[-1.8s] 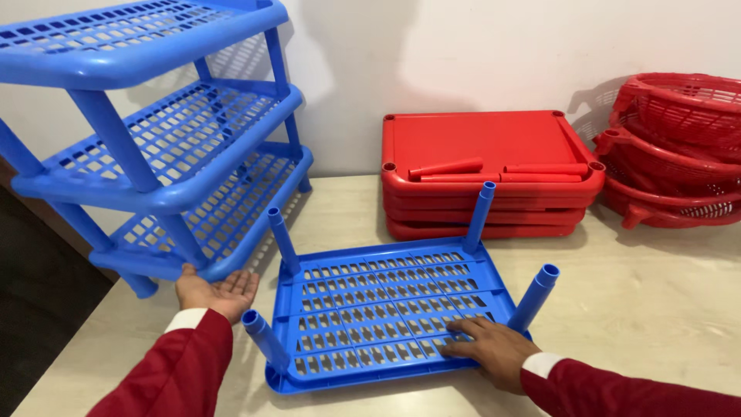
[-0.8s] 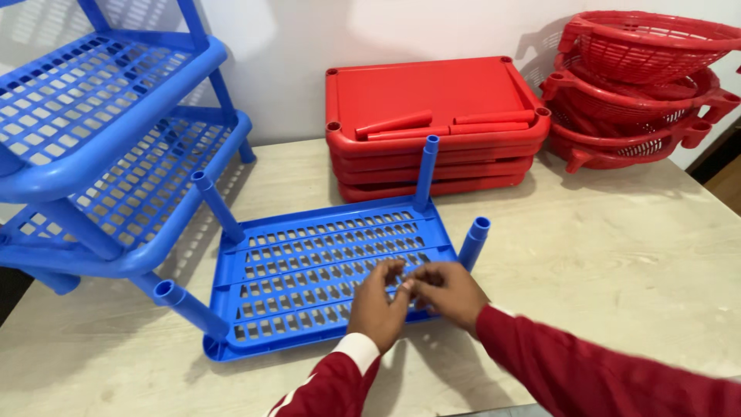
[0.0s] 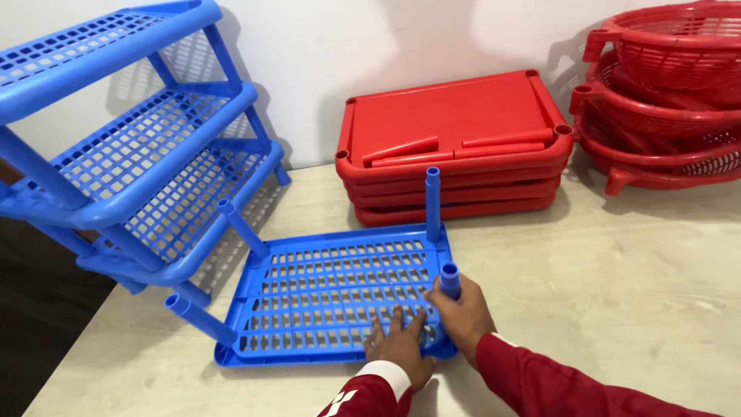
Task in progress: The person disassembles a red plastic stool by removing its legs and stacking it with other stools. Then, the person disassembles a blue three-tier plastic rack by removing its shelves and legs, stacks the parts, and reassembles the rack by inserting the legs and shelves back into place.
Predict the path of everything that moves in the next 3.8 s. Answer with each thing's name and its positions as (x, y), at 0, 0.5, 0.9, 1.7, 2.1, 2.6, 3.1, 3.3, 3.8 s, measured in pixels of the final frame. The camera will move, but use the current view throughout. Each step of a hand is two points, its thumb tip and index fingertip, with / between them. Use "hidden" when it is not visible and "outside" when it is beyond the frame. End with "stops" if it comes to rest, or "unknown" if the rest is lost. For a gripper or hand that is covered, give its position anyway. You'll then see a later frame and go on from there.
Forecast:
blue perforated shelf tray: (342, 297) (338, 298) (334, 300) (331, 302) (334, 306) (337, 318) (332, 324) (328, 325) (333, 322)
blue plastic leg tube: (449, 290) (451, 298) (453, 299) (468, 276) (425, 291) (372, 309) (344, 262) stops
blue plastic leg tube: (433, 205) (433, 205) (433, 205) (433, 205) (433, 205) (433, 205) (433, 205) (430, 241) (429, 242)
left hand: (430, 363)/(421, 312) (423, 376)/(425, 326) (418, 377)/(425, 328) (415, 380)/(424, 329) (412, 388)/(422, 344) (402, 397)/(405, 358) (392, 380)/(394, 357) (396, 359)/(396, 325) (399, 379)/(405, 336)
right hand: (424, 291)/(433, 295) (431, 307)/(449, 307) (441, 314)/(464, 321) (454, 287)/(461, 291) (430, 311)/(442, 303) (395, 312)/(398, 282) (461, 261)/(477, 243) (435, 245)/(461, 230) (435, 229)/(452, 243)

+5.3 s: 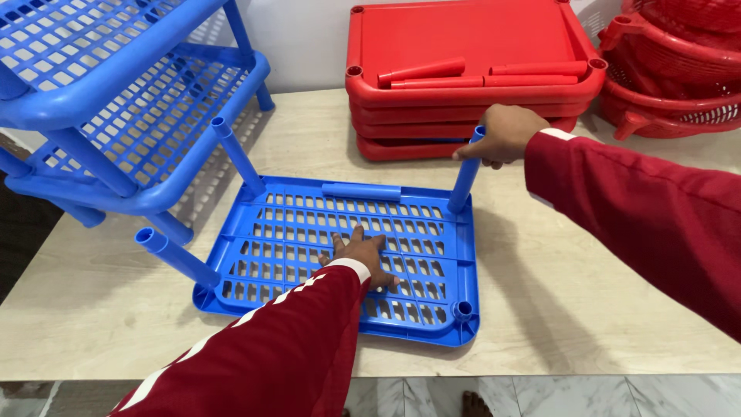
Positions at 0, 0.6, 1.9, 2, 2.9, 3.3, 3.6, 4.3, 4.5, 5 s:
blue perforated shelf tray: (342, 255) (343, 254) (339, 255) (340, 255) (342, 257) (357, 251) (368, 256) (380, 247) stops
blue plastic leg tube: (468, 171) (469, 172) (442, 158) (423, 176) (368, 216) (399, 205) stops
blue plastic leg tube: (178, 258) (178, 258) (178, 258) (178, 258) (178, 258) (178, 258) (178, 258) (204, 264) (204, 262) (201, 259)
left hand: (400, 285)/(384, 238) (399, 285)/(384, 237) (398, 284)/(382, 236) (396, 283)/(378, 236) (347, 301)/(324, 274) (359, 303)/(344, 280) (362, 304)/(350, 280) (250, 264)/(215, 262) (240, 262)/(212, 238) (241, 251)/(209, 256)
right hand: (458, 161)/(489, 163) (467, 167)/(474, 148) (461, 161)/(456, 142) (449, 180)/(440, 166) (393, 249)/(390, 210) (375, 311)/(367, 268) (381, 313)/(373, 269) (304, 323)/(275, 271) (306, 323)/(275, 285) (301, 326)/(274, 288)

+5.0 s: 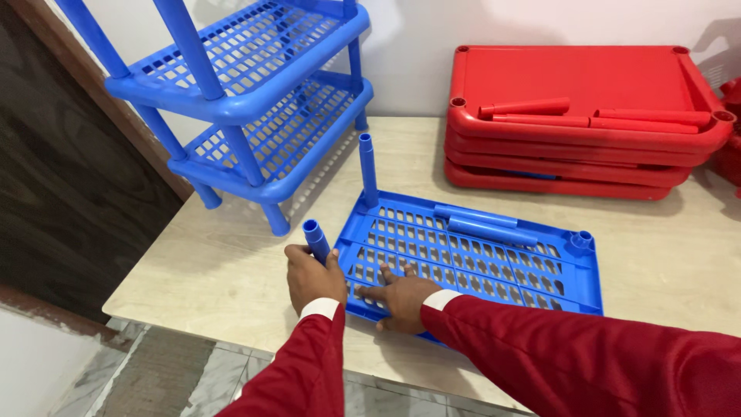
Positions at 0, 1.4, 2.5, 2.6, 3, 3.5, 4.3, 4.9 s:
blue perforated shelf tray: (463, 266) (462, 266) (455, 285) (455, 285) (458, 279) (456, 281) (453, 288) (453, 287)
blue plastic leg tube: (320, 248) (315, 241) (461, 243) (459, 236) (465, 245) stops
blue plastic leg tube: (368, 170) (368, 170) (368, 170) (368, 170) (363, 172) (359, 173) (345, 164) (340, 160)
left hand: (335, 251)/(309, 251) (339, 251)/(307, 238) (423, 268)/(415, 265) (419, 268)/(410, 262) (378, 209)/(355, 191) (381, 181)/(379, 166) (382, 181)/(366, 169) (379, 187)/(362, 173)
right hand: (378, 330)/(356, 290) (378, 332)/(354, 292) (461, 256)/(462, 228) (455, 260)/(451, 240) (425, 313)/(418, 279) (405, 326)/(419, 270) (401, 326)/(411, 273) (399, 324)/(412, 274)

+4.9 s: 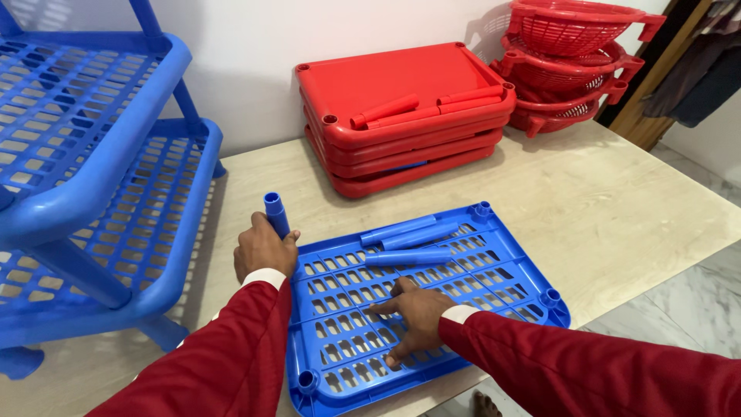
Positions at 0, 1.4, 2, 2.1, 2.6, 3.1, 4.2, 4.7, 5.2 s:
blue plastic leg tube: (398, 229) (398, 229) (398, 229) (398, 229) (398, 229) (398, 229) (391, 233) (391, 247) (398, 244)
blue plastic leg tube: (419, 236) (419, 236) (419, 236) (419, 236) (419, 236) (419, 236) (387, 247) (390, 263) (419, 272)
blue plastic leg tube: (409, 257) (409, 257) (409, 257) (409, 257) (409, 257) (409, 257) (388, 260) (402, 283) (402, 277)
blue plastic leg tube: (280, 226) (279, 222) (281, 206) (282, 214) (350, 279) (379, 275) (401, 270) (401, 292) (406, 287)
left hand: (296, 234)/(268, 227) (296, 234)/(267, 225) (297, 213)/(267, 212) (305, 216)/(278, 214) (353, 266)/(355, 275) (383, 269)/(385, 274) (372, 271)/(345, 278) (377, 262)/(373, 278) (387, 252)/(380, 264)
right hand: (394, 368)/(373, 309) (393, 369)/(371, 309) (394, 369)/(373, 309) (394, 370)/(373, 309) (395, 366)/(384, 311) (439, 275)/(435, 272) (415, 258)/(415, 230) (404, 298)/(395, 241) (404, 267)/(391, 254)

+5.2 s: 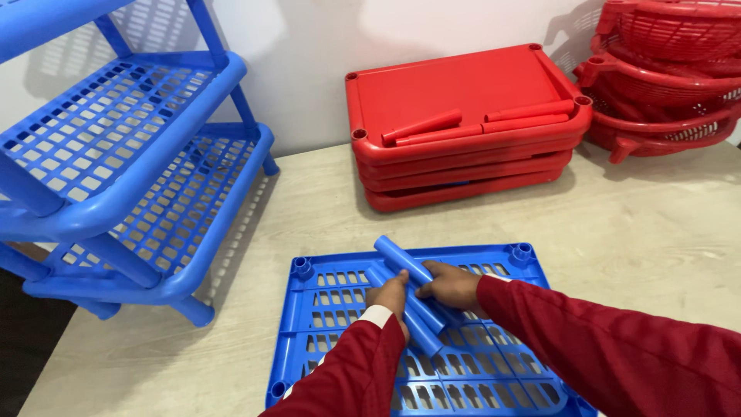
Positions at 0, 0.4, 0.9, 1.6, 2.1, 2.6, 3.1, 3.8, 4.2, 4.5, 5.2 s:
blue perforated shelf tray: (426, 336) (426, 336) (426, 336) (422, 333) (407, 325) (427, 279) (416, 157) (466, 317) (474, 342) (481, 341) (481, 340)
blue plastic leg tube: (411, 266) (405, 269) (399, 266) (436, 273) (446, 263) (496, 197) (697, 15) (551, 353) (464, 365) (429, 370) outside
blue plastic leg tube: (428, 299) (434, 314) (428, 314) (460, 320) (468, 319) (515, 267) (704, 174) (591, 413) (497, 406) outside outside
blue plastic leg tube: (413, 299) (416, 300) (411, 302) (437, 295) (448, 291) (495, 226) (711, 59) outside outside outside outside
blue plastic leg tube: (405, 313) (411, 310) (398, 331) (425, 348) (399, 389) (476, 291) (642, 60) hidden outside outside hidden
left hand: (405, 270)/(401, 280) (417, 258)/(396, 270) (409, 260)/(410, 271) outside/(429, 343) (417, 409)/(431, 338) (435, 315)/(435, 267) (397, 122)/(390, 130) (422, 329)/(430, 329) (426, 344)/(432, 364) (395, 304)/(406, 336) (409, 322)/(406, 333)
right hand: (415, 290)/(410, 272) (412, 301)/(401, 268) (397, 313)/(403, 270) (422, 302)/(422, 277) (437, 280)/(437, 260) (461, 205)/(466, 190) (572, 81)/(548, 36) (493, 321)/(473, 263) (453, 345)/(443, 295) (424, 345)/(418, 305) (497, 362)/(486, 331)

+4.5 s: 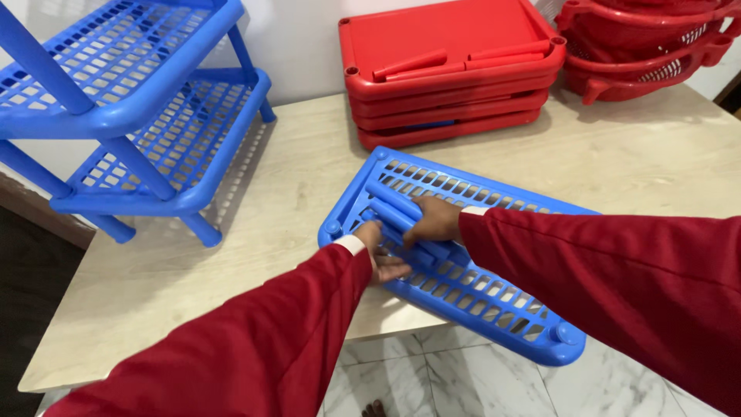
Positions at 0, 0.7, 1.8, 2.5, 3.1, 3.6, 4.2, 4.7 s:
blue perforated shelf tray: (457, 249) (457, 246) (471, 235) (502, 234) (514, 235) (528, 225) (550, 207) (642, 193)
blue plastic leg tube: (403, 206) (449, 241) (564, 223) (564, 223) (564, 223) (564, 223) (564, 223) outside
blue plastic leg tube: (426, 237) (469, 264) (580, 248) (580, 248) (580, 248) (580, 248) (580, 248) outside
blue plastic leg tube: (408, 227) (407, 263) (494, 226) stops
blue plastic leg tube: (396, 243) hidden (449, 248) stops
left hand: (383, 221)/(393, 251) (395, 234)/(392, 248) (380, 150)/(386, 153) (395, 214)/(385, 217) (410, 226)/(403, 227) (413, 225)/(410, 226) (445, 237)/(431, 237) (539, 224)/(522, 211)
right hand: (406, 246)/(403, 218) (469, 260)/(462, 239) (519, 219)/(531, 215) (536, 191)/(551, 192) (580, 228)/(619, 199) (618, 209)/(644, 182) (630, 180)/(644, 162) (670, 196)/(677, 176)

